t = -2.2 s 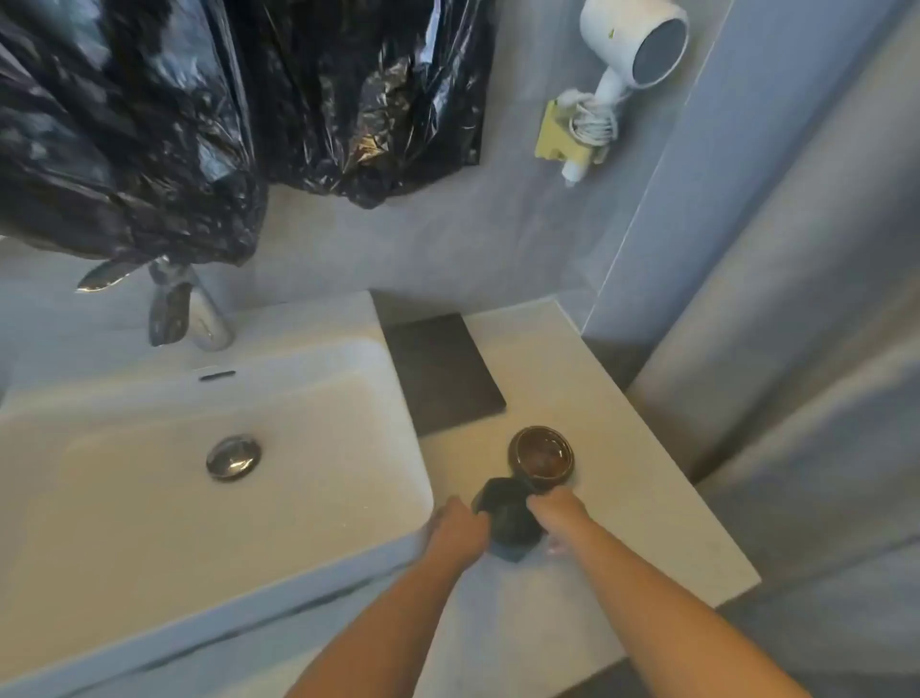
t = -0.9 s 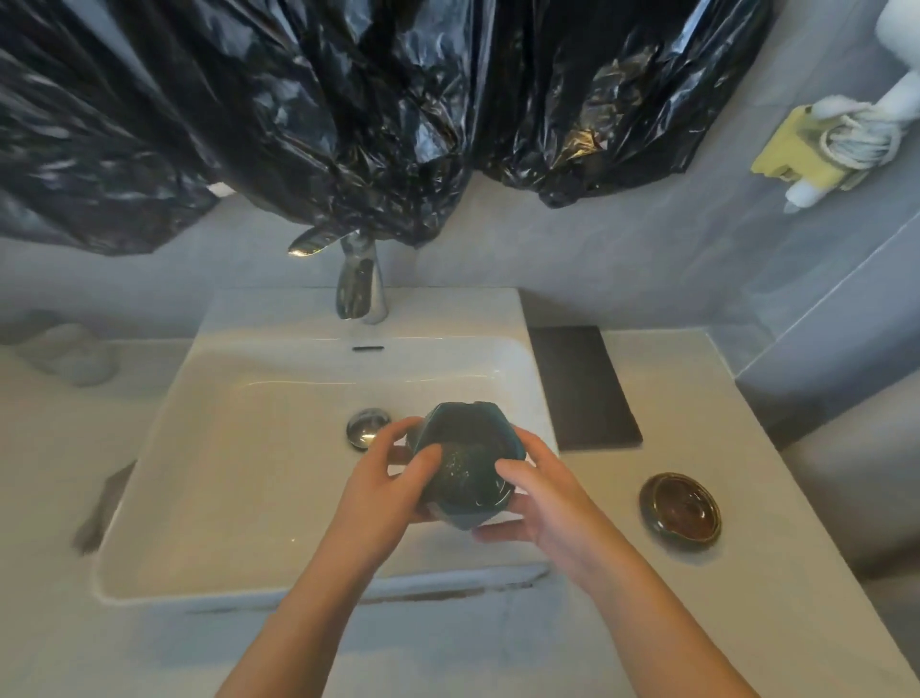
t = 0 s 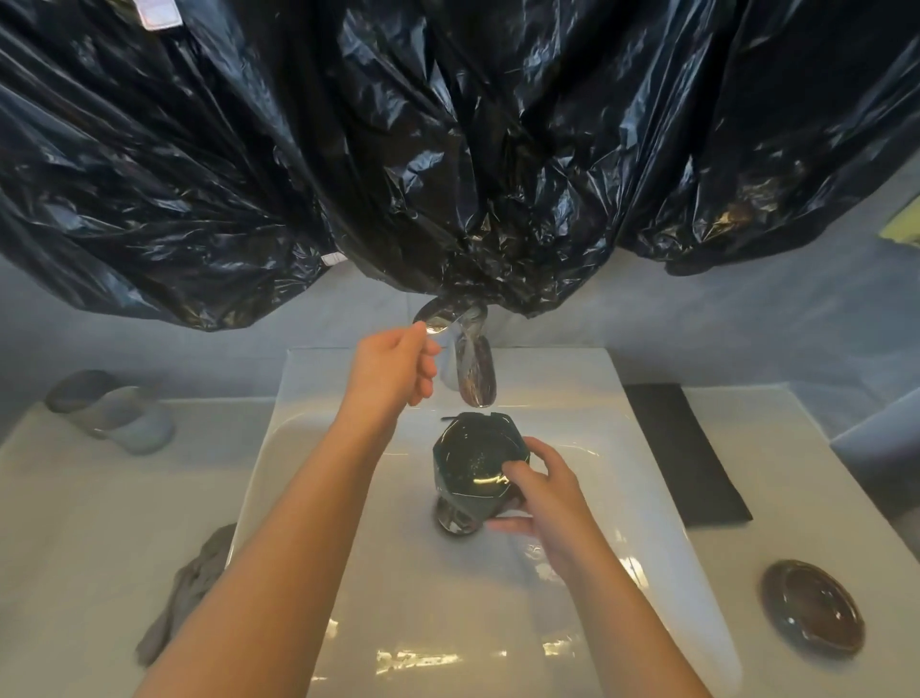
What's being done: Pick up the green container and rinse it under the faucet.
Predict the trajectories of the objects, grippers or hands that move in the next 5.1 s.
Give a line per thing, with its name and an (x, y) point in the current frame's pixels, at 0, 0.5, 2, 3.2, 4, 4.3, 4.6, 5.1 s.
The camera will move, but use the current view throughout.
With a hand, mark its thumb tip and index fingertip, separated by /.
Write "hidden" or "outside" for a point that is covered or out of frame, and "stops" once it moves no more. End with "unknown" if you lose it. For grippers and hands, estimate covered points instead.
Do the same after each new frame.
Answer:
dark green hexagonal container: (479, 462) (483, 449) (480, 478) (478, 484) (474, 468) (468, 466) (474, 463) (477, 464)
chrome faucet lever: (440, 314) (457, 299) stops
left hand: (416, 325)/(438, 356) (424, 347)/(446, 368) (499, 522)/(477, 519) (487, 503)/(484, 500) (468, 432)/(491, 448) (451, 426)/(480, 443) (466, 439)/(488, 452) (476, 446)/(498, 448)
right hand: (502, 467)/(510, 439) (502, 450)/(509, 422) (499, 458)/(467, 443) (496, 456)/(478, 432) (473, 455)/(467, 417) (467, 460)/(463, 416) (469, 456)/(469, 415) (479, 442)/(457, 421)

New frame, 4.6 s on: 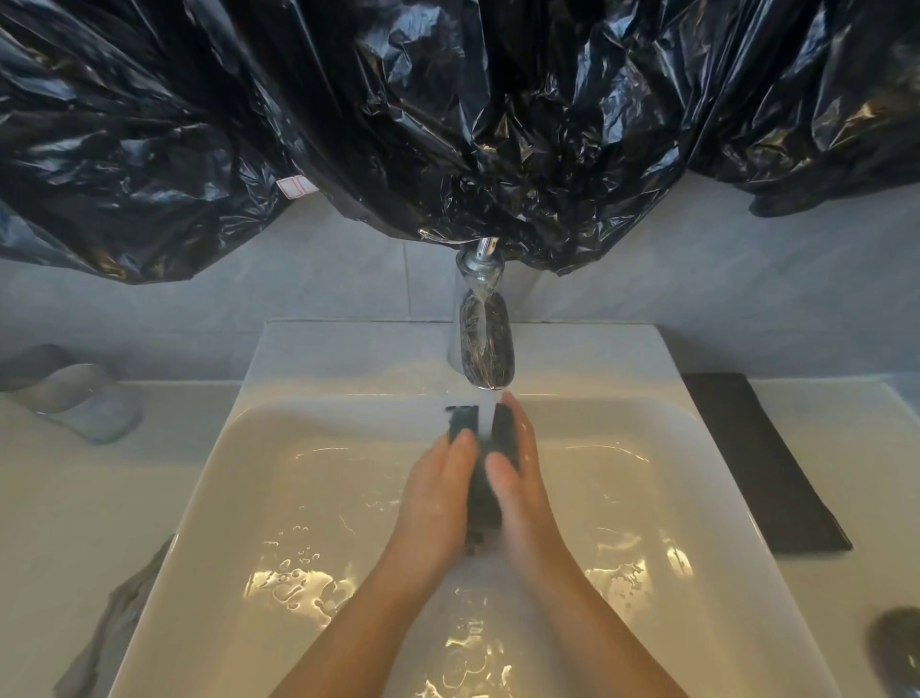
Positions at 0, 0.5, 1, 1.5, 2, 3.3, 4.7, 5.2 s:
dark green hexagonal container: (484, 465) (489, 467) (470, 465) (483, 474) (478, 487) (486, 471) (501, 472) (502, 463)
left hand: (473, 432)/(503, 451) (486, 442)/(517, 446) (421, 418)/(479, 429) (459, 426)/(464, 420) (458, 427)/(454, 430) (502, 484)/(492, 421) (485, 469)/(504, 443) (494, 472)/(516, 467)
right hand: (478, 456)/(480, 402) (492, 437)/(465, 409) (491, 427)/(463, 429) (530, 429)/(484, 449) (504, 445)/(478, 465) (511, 439)/(471, 450) (516, 439)/(500, 400) (515, 430)/(482, 408)

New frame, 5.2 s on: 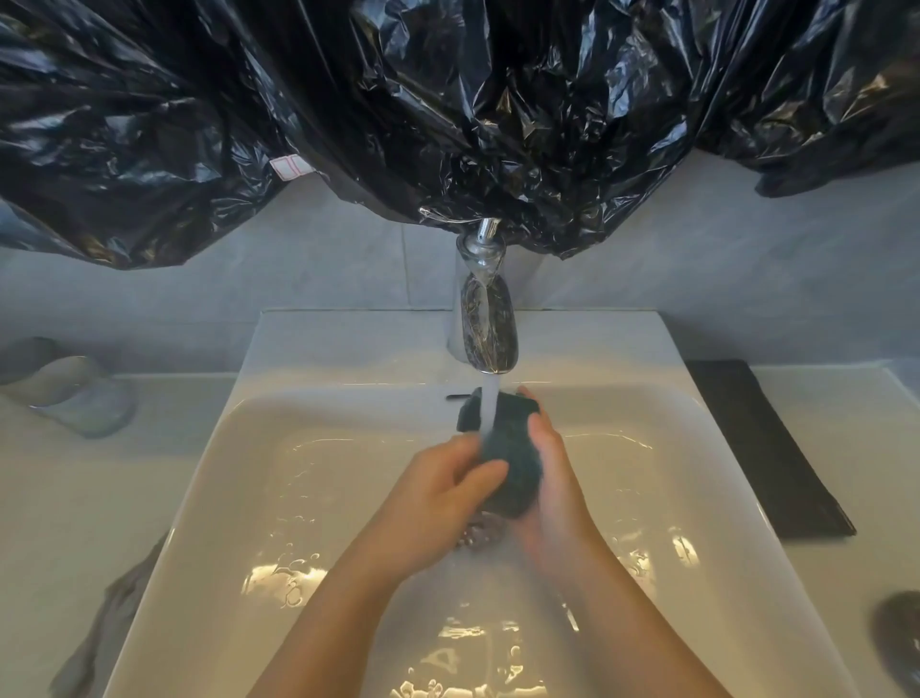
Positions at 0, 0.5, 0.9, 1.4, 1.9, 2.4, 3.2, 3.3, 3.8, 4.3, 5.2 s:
dark green hexagonal container: (505, 450) (507, 446) (513, 450) (493, 443) (486, 460) (488, 454) (485, 456) (487, 444) (487, 453) (487, 445) (498, 443)
left hand: (496, 459)/(518, 454) (505, 498)/(484, 494) (520, 509)/(500, 505) (475, 520)/(482, 493) (482, 521)/(499, 460) (465, 522)/(491, 503) (431, 497)/(463, 494) (452, 488)/(465, 507) (431, 500)/(458, 503) (457, 494)/(484, 492) (484, 501)/(485, 499)
right hand: (517, 417)/(483, 396) (546, 406)/(483, 405) (552, 411)/(488, 409) (537, 411)/(467, 418) (500, 445)/(485, 413) (504, 430)/(506, 407) (504, 432)/(515, 404) (500, 430)/(519, 398) (503, 435)/(507, 406) (521, 434)/(510, 407) (530, 429)/(506, 414)

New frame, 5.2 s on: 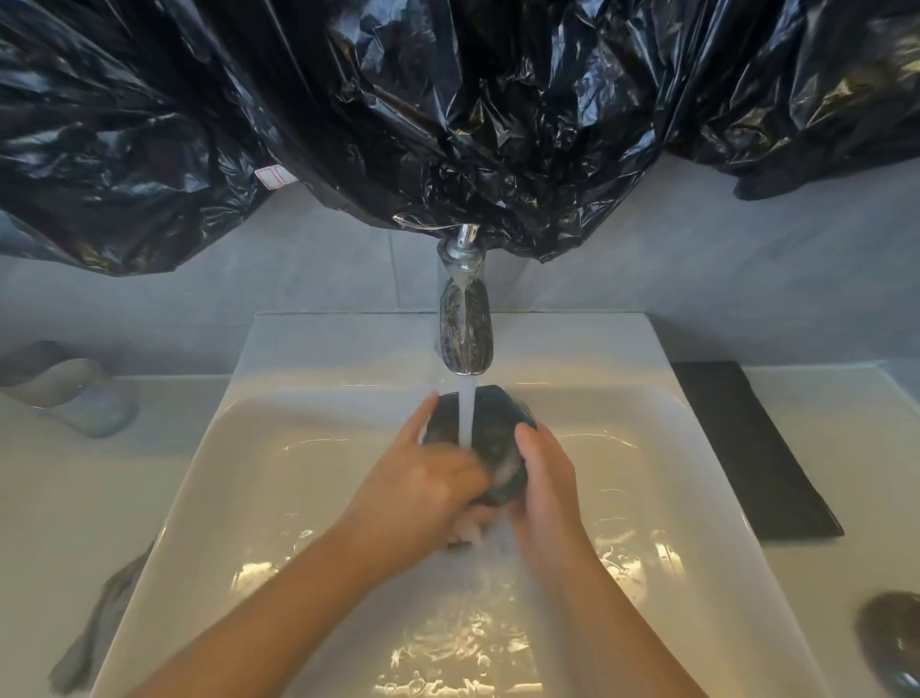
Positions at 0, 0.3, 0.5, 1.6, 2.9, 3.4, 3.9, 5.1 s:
dark green hexagonal container: (482, 443) (464, 429) (467, 452) (490, 457) (480, 459) (470, 464) (478, 462) (487, 475)
left hand: (467, 500)/(468, 498) (480, 498)/(481, 503) (468, 510)/(482, 497) (466, 509)/(455, 493) (477, 530)/(512, 487) (481, 526)/(484, 464) (467, 527)/(483, 523) (486, 540)/(508, 472)
right hand: (511, 430)/(491, 416) (496, 427)/(482, 404) (494, 426)/(478, 414) (517, 425)/(500, 428) (503, 451)/(476, 430) (485, 452)/(473, 429) (509, 454)/(478, 435) (529, 435)/(461, 430)

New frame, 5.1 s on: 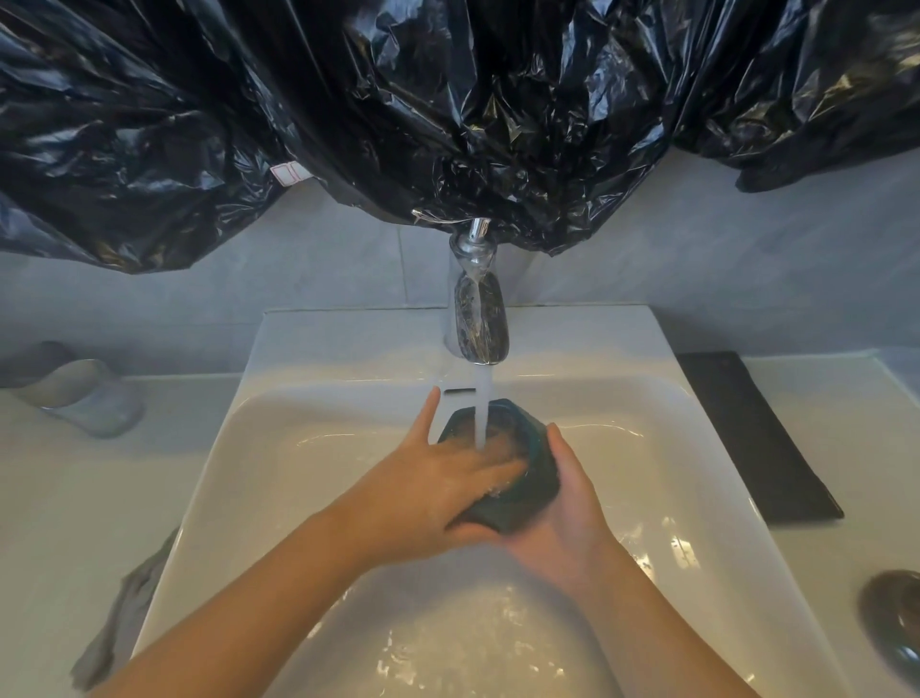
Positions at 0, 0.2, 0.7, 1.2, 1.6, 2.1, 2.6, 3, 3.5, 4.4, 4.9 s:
left hand: (503, 527)/(522, 461) (519, 527)/(523, 479) (506, 521)/(480, 491) (549, 489)/(534, 470) (533, 515)/(522, 511) (515, 522)/(493, 492) (521, 538)/(525, 469) (482, 526)/(474, 513) (538, 512)/(525, 420) (498, 521)/(485, 516) (527, 547)/(526, 491)
right hand: (541, 425)/(475, 422) (548, 426)/(486, 420) (550, 421)/(481, 426) (552, 437)/(505, 425) (556, 425)/(504, 411) (552, 425)/(485, 418) (544, 426)/(485, 425) (549, 417)/(495, 408) (542, 422)/(482, 425) (550, 420)/(483, 424) (528, 432)/(467, 441)

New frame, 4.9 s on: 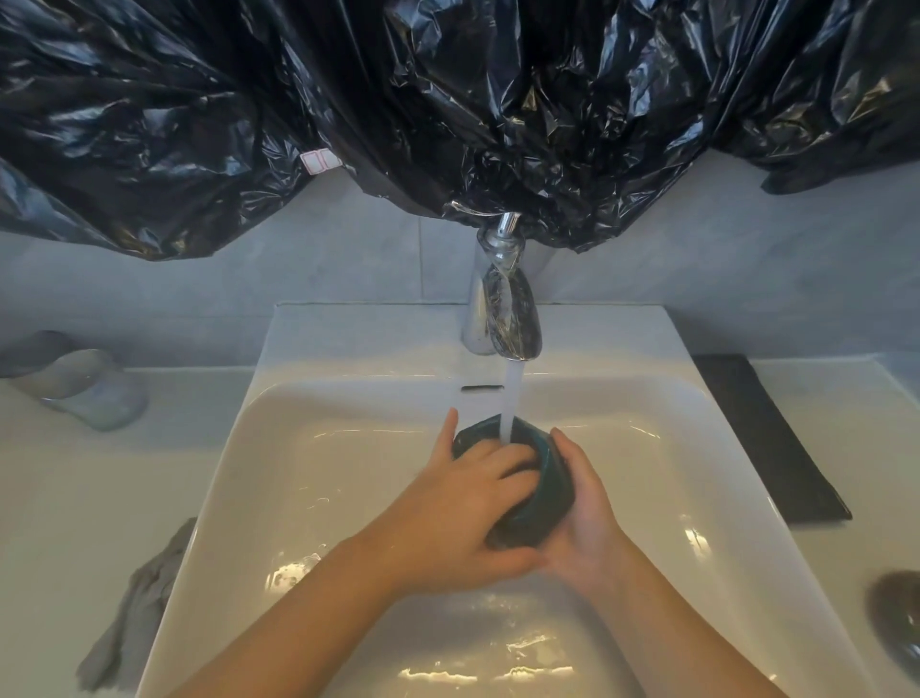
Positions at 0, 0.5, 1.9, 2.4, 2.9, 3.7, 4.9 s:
dark green hexagonal container: (517, 479) (517, 472) (496, 476) (494, 457) (505, 458) (521, 451) (498, 453)
left hand: (555, 546)/(550, 490) (516, 523)/(484, 497) (454, 481)/(457, 422) (461, 466)/(460, 398) (488, 473)/(484, 421) (494, 405)/(513, 401) (447, 399)/(495, 422)
right hand: (549, 430)/(489, 438) (539, 433)/(478, 435) (526, 452)/(515, 460) (534, 443)/(523, 401) (543, 446)/(512, 415) (526, 433)/(509, 444) (528, 411)/(494, 422)

